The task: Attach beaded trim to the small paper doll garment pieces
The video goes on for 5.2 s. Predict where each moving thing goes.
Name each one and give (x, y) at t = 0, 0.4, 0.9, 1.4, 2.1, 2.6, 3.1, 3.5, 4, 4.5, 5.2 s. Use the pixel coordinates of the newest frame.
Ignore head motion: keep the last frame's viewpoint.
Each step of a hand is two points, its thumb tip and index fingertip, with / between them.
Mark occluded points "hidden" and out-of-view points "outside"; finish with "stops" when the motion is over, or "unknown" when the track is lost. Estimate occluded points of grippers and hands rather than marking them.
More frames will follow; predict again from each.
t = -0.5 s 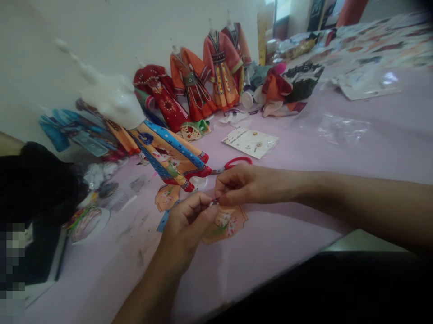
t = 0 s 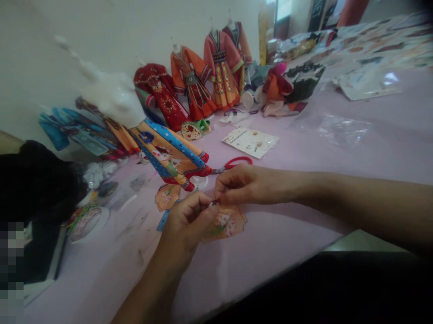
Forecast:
orange floral garment piece with dark trim: (225, 223) (230, 224) (221, 219) (222, 218) (221, 209) (222, 206) (217, 201) (218, 222) (218, 220) (222, 222) (223, 219)
left hand: (222, 207)/(214, 214) (223, 207)/(217, 217) (216, 201)/(212, 207) (217, 201)/(213, 208) (208, 193)/(207, 208) (214, 199)/(208, 202) (208, 194)/(202, 196) (216, 201)/(213, 203) (210, 201)/(207, 200) (207, 202)/(212, 204) (208, 204)/(212, 204)
right hand: (223, 203)/(222, 206) (218, 208)/(226, 207) (215, 192)/(220, 198) (216, 198)/(224, 202) (215, 196)/(220, 196) (215, 190)/(222, 190) (215, 183)/(223, 185) (215, 193)/(209, 187) (216, 206)/(218, 201) (210, 201)/(219, 204) (208, 201)/(218, 204)

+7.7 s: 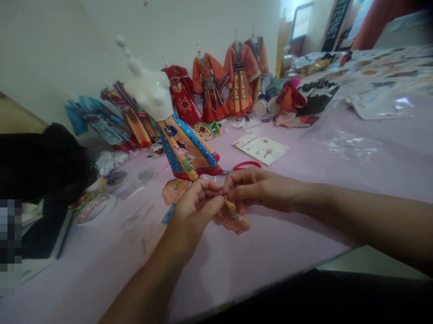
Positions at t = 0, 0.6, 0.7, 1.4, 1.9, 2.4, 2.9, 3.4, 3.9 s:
left hand: (225, 196)/(220, 191) (227, 198)/(221, 194) (229, 197)/(222, 195) (230, 198)/(223, 197) (228, 196)/(221, 197) (225, 196)/(221, 199) (229, 201)/(223, 204) (220, 197)/(217, 204) (219, 196)/(217, 206)

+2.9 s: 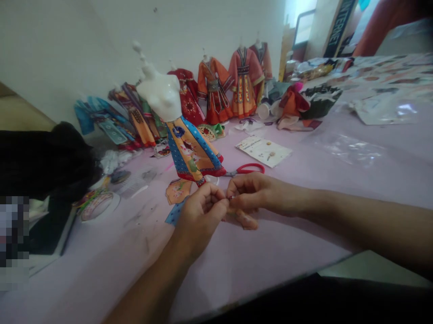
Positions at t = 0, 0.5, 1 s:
left hand: (234, 202)/(227, 205) (225, 197)/(221, 204) (224, 197)/(221, 206)

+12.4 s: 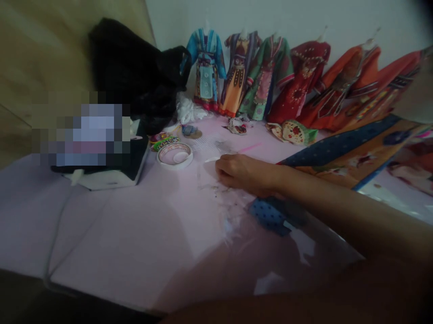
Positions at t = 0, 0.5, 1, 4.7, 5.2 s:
right hand: (223, 174)/(226, 180) (224, 166)/(226, 166) (287, 159)/(288, 166) (424, 230)/(403, 236) (430, 229)/outside

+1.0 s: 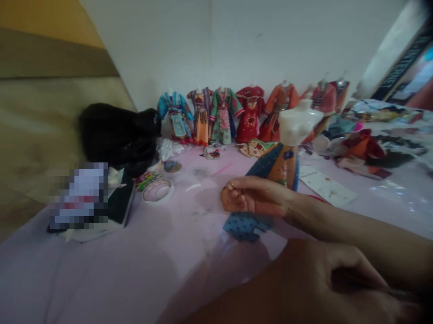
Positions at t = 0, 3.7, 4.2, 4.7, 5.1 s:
right hand: (230, 185)/(235, 189) (358, 212)/(351, 221) (359, 211)/(364, 214) (369, 205)/(359, 207) (365, 213)/(351, 212)

